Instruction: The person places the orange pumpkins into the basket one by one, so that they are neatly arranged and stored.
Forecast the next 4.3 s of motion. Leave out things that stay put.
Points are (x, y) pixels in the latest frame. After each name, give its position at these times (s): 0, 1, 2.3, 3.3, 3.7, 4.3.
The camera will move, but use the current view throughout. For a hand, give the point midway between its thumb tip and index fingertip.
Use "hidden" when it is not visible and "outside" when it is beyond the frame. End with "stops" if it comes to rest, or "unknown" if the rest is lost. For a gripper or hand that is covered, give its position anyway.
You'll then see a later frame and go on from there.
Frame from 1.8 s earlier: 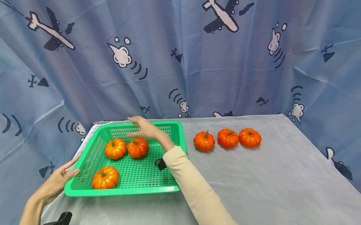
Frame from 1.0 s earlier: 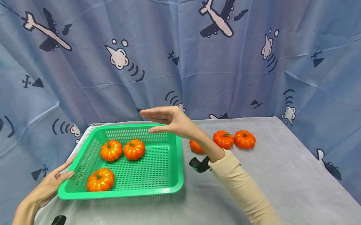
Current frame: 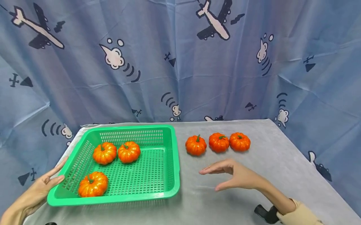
small orange pumpkin: (240, 142) (240, 142) (239, 139) (232, 131) (205, 128) (173, 119)
right hand: (214, 179) (266, 152) (241, 138) (233, 128) (210, 123) (181, 115)

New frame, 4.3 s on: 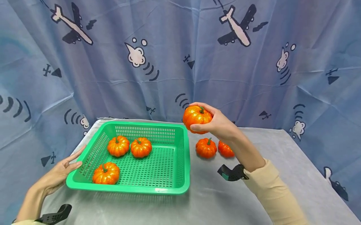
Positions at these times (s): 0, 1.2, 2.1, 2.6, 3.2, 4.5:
small orange pumpkin: (197, 118) (128, 125) (131, 166) (134, 175) (135, 175) (134, 178)
right hand: (196, 116) (129, 125) (138, 171) (141, 180) (141, 177) (145, 126)

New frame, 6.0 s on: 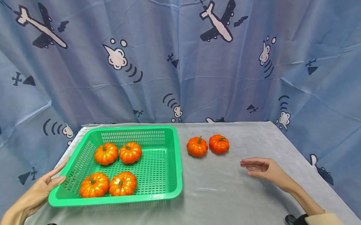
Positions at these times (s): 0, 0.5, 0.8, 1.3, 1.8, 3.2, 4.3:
small orange pumpkin: (219, 144) (219, 144) (219, 144) (219, 144) (218, 143) (209, 130) (166, 125)
right hand: (250, 166) (253, 157) (247, 150) (232, 143) (220, 141) (208, 128) (166, 124)

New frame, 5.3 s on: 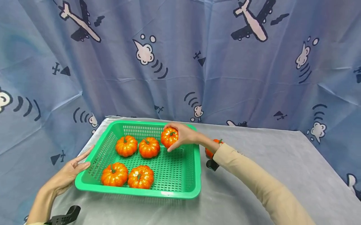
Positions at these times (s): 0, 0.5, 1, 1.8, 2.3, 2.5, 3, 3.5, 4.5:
small orange pumpkin: (170, 138) (168, 142) (168, 144) (170, 149) (169, 149) (169, 149) (174, 150) stops
right hand: (172, 140) (170, 143) (172, 146) (174, 151) (174, 149) (173, 149) (185, 126) (206, 146) (249, 194)

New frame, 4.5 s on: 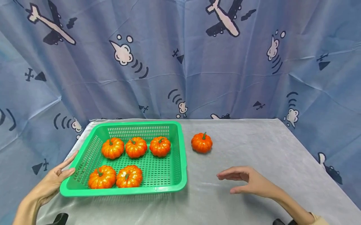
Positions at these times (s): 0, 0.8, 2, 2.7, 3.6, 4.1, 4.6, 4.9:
small orange pumpkin: (201, 143) (201, 143) (201, 143) (201, 143) (214, 137) (232, 144) (236, 156) (225, 155)
right hand: (230, 181) (249, 149) (222, 141) (208, 141) (215, 136) (230, 143) (233, 153) (223, 153)

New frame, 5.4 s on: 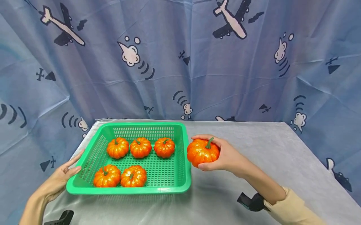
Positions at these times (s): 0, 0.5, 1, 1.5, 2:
small orange pumpkin: (203, 153) (185, 151) (172, 151) (165, 157) (165, 165)
right hand: (201, 152) (183, 149) (171, 151) (165, 157) (166, 167)

